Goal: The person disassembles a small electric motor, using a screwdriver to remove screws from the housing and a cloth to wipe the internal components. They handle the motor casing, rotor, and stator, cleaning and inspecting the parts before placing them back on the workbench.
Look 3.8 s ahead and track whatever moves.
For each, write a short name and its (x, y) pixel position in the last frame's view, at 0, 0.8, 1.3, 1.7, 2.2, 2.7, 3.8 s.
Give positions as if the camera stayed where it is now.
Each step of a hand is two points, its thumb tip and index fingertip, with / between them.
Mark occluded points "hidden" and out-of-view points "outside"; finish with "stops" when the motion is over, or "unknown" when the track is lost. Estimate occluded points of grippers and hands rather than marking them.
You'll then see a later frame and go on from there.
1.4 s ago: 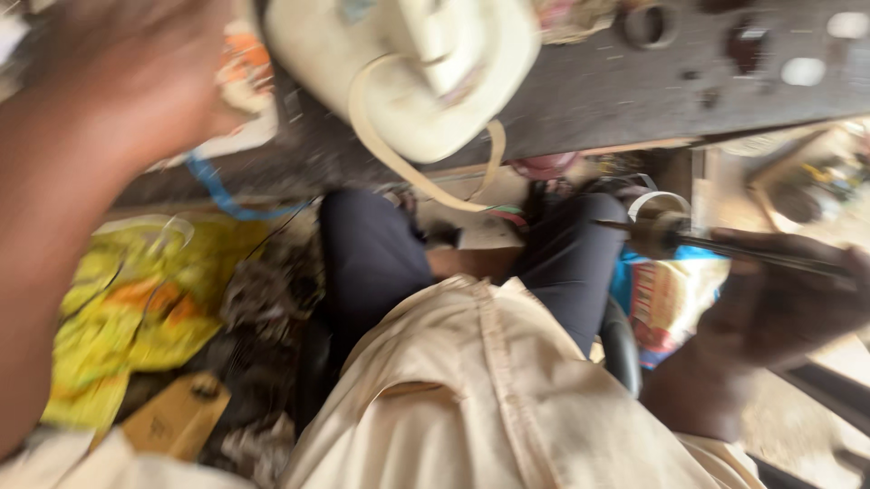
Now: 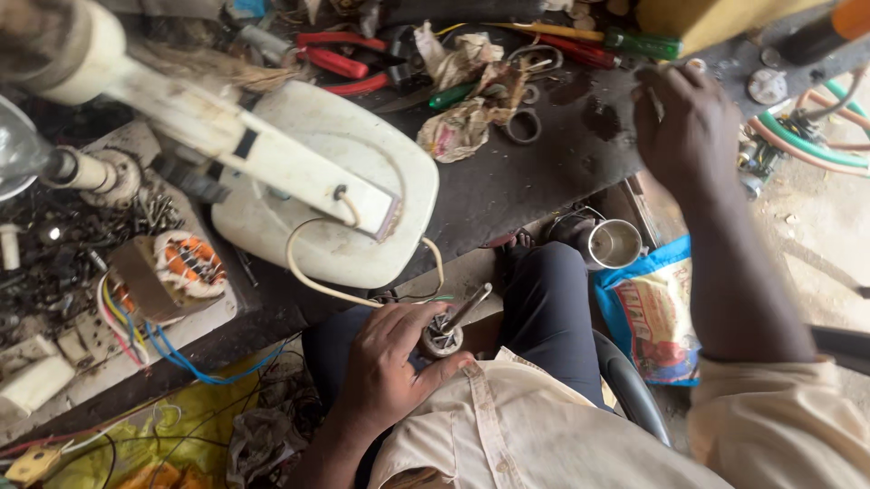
motor rotor with steel shaft: (442, 336) (464, 289) (461, 264) (443, 244) (450, 208) (442, 185) (435, 229)
dirty crumpled cloth rag: (462, 120) (462, 120) (462, 120) (460, 56) (516, 30) hidden (459, 169)
left hand: (469, 359)/(441, 304) (449, 282)/(474, 260) (441, 259)/(464, 233) (415, 227)/(455, 216) (409, 191)/(464, 191) (400, 179)/(452, 167) (395, 226)/(432, 212)

